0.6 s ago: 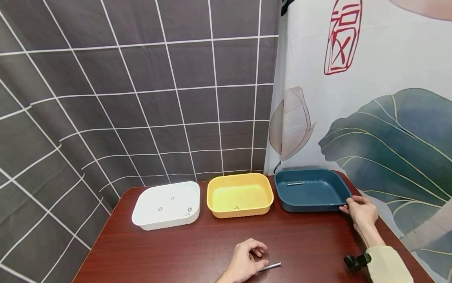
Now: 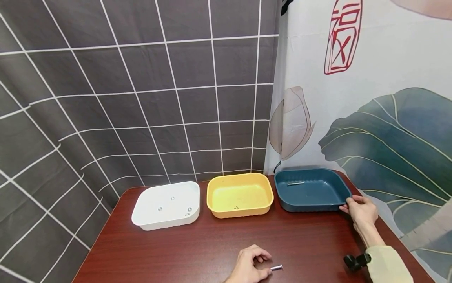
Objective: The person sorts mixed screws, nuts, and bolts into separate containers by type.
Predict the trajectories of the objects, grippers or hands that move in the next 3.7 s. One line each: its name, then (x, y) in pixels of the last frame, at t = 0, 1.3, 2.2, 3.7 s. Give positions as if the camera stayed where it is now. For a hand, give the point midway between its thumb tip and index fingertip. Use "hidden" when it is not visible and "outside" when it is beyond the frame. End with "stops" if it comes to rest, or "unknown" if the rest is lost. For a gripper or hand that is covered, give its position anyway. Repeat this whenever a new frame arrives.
long silver bolt: (273, 269) (270, 266) (279, 230) (296, 195)
left hand: (275, 267) (275, 268) (282, 233) (301, 196)

